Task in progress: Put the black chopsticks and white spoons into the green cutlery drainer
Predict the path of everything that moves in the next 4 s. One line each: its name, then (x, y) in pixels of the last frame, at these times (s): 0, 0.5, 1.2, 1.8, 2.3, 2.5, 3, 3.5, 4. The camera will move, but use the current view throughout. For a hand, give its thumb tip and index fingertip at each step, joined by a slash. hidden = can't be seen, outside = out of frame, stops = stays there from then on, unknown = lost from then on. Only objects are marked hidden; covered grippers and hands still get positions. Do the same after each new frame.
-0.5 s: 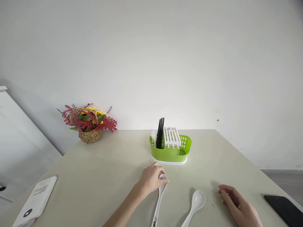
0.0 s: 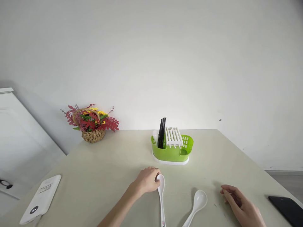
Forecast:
white spoon with patterned handle: (161, 199) (154, 197) (143, 131) (155, 143) (155, 142) (154, 142) stops
white soup spoon: (195, 209) (195, 209) (195, 209) (195, 209) (195, 209) (195, 209) (195, 211) (183, 204) (143, 135)
left hand: (158, 182)/(160, 182) (154, 176)/(159, 176) (135, 127)/(138, 126) (151, 141)/(156, 141) (148, 142)/(155, 140) (156, 147)/(160, 147) (208, 209)/(201, 188) (188, 190)/(191, 190) (135, 132)/(138, 129)

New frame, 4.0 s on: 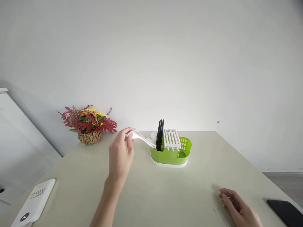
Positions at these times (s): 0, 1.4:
white soup spoon: (142, 137) (156, 149)
left hand: (133, 135)/(136, 132) (137, 164)/(139, 159)
right hand: (223, 197)/(222, 194) (203, 185)/(201, 174)

